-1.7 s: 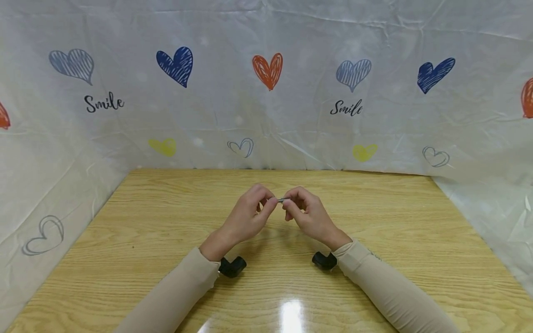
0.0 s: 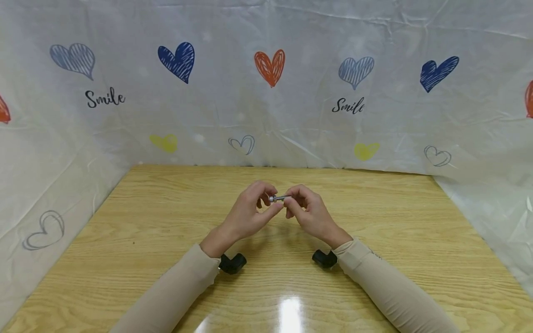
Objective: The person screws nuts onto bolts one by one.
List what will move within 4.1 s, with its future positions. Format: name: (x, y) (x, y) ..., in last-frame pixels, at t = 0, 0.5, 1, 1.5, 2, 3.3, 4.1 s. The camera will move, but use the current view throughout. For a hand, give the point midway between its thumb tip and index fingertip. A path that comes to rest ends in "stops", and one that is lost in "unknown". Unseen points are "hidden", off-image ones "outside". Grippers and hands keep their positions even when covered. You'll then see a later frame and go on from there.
silver metal bolt: (281, 197) (282, 197) (282, 197) (282, 198) (284, 197) (291, 202) (290, 207)
silver hex nut: (274, 199) (274, 198) (273, 197) (274, 198) (276, 198) (285, 202) (283, 207)
right hand: (269, 199) (269, 199) (269, 199) (270, 197) (270, 198) (278, 203) (278, 207)

